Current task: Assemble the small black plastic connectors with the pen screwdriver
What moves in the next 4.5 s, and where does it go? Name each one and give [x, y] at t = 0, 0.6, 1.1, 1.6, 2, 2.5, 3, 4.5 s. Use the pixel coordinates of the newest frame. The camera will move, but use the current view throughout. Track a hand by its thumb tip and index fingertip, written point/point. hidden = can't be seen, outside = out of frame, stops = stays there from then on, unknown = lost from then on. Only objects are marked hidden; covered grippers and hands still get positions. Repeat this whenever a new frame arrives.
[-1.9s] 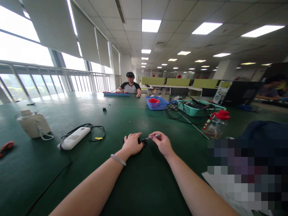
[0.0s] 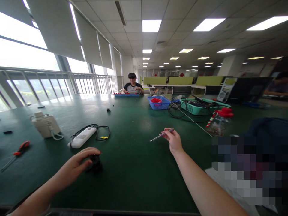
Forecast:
small black plastic connector: [95, 160] [95, 163] [97, 166] [95, 168] [94, 164] [94, 164] [94, 163] [98, 168]
left hand: [93, 159]/[100, 154] [89, 164]/[95, 157] [94, 166]/[102, 162] [89, 168]/[99, 161] [92, 165]/[93, 159] [99, 164]/[93, 161] [99, 165]/[92, 162] [104, 166]/[103, 159]

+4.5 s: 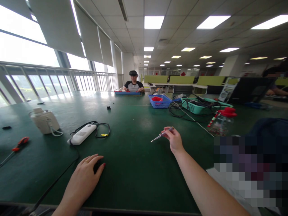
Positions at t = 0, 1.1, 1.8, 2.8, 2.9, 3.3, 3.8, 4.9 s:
pen screwdriver: [162, 134] [162, 134] [162, 134] [162, 134] [162, 134] [162, 135] [161, 134] [154, 136]
small black plastic connector: hidden hidden hidden hidden hidden [140, 158] [143, 137] [145, 140]
left hand: [104, 163]/[103, 157] [91, 171]/[101, 161] [94, 174]/[101, 162] [92, 175]/[96, 158] [90, 175]/[96, 160] [142, 162]/[144, 155] [148, 140]/[146, 135] [147, 143]/[150, 138]
right hand: [164, 128]/[165, 129] [164, 129]/[165, 129] [164, 129]/[164, 129] [164, 128]/[165, 129] [164, 128]/[165, 129] [163, 128]/[164, 129] [159, 129]/[160, 131] [151, 135]/[150, 137]

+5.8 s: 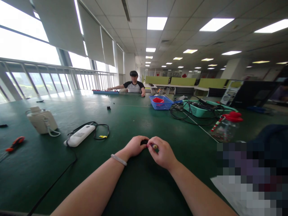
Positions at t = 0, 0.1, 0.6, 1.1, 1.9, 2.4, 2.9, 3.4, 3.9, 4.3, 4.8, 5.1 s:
pen screwdriver: [153, 146] [153, 146] [153, 146] [154, 146] [154, 148] [156, 143] [158, 144] [153, 151] [142, 165] [149, 158] [152, 154] [152, 154]
right hand: [150, 146]/[149, 148] [150, 146]/[149, 147] [150, 146]/[148, 147] [150, 146]/[148, 147] [148, 146]/[150, 151] [153, 137]/[154, 145] [154, 139]/[154, 147] [148, 148]/[150, 153] [138, 165]/[141, 162] [142, 156]/[146, 157] [144, 152]/[148, 155] [145, 151]/[148, 154]

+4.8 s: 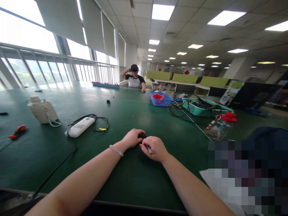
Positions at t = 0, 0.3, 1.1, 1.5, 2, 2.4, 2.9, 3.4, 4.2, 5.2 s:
pen screwdriver: [148, 147] [148, 147] [152, 142] [152, 144] [153, 142] [153, 141] [154, 141] [154, 142] [152, 143] [156, 131]
right hand: [141, 145]/[144, 148] [142, 144]/[144, 147] [145, 140]/[147, 145] [145, 140]/[147, 145] [145, 139]/[147, 144] [146, 138]/[148, 144] [146, 138]/[148, 144] [147, 139]/[149, 145] [146, 140]/[147, 145] [154, 131]/[152, 130]

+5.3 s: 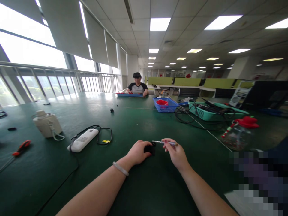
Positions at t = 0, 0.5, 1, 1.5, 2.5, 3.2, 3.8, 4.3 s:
pen screwdriver: [165, 143] [164, 145] [165, 146] [165, 146] [163, 148] [161, 150] [168, 144] [163, 145]
left hand: [150, 154]/[152, 145] [150, 154]/[152, 146] [151, 155]/[152, 145] [152, 156]/[152, 146] [152, 156]/[153, 146] [152, 155]/[154, 147] [149, 146]/[154, 140] [144, 146]/[146, 145]
right hand: [165, 140]/[161, 141] [162, 141]/[160, 148] [162, 142]/[160, 149] [161, 143]/[160, 150] [159, 145]/[158, 150] [157, 148]/[155, 152] [166, 141]/[162, 145] [162, 144]/[159, 144]

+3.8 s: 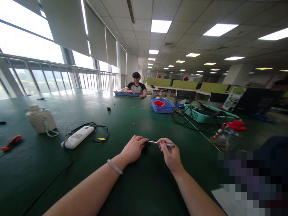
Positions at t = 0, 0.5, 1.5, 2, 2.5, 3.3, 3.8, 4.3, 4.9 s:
small black plastic connector: [145, 148] [143, 148] [149, 153] [121, 172] [93, 169] [78, 162] [73, 167] [82, 176] [82, 175]
left hand: [143, 145]/[149, 139] [139, 145]/[141, 144] [150, 155]/[151, 151] [119, 174]/[124, 169] [93, 168]/[95, 165] [78, 165]/[79, 157] [72, 171]/[79, 160] [78, 177]/[87, 171] [79, 176]/[88, 169]
right hand: [160, 141]/[156, 144] [156, 143]/[153, 143] [170, 137]/[165, 143] [169, 138]/[164, 143] [167, 138]/[163, 144] stops

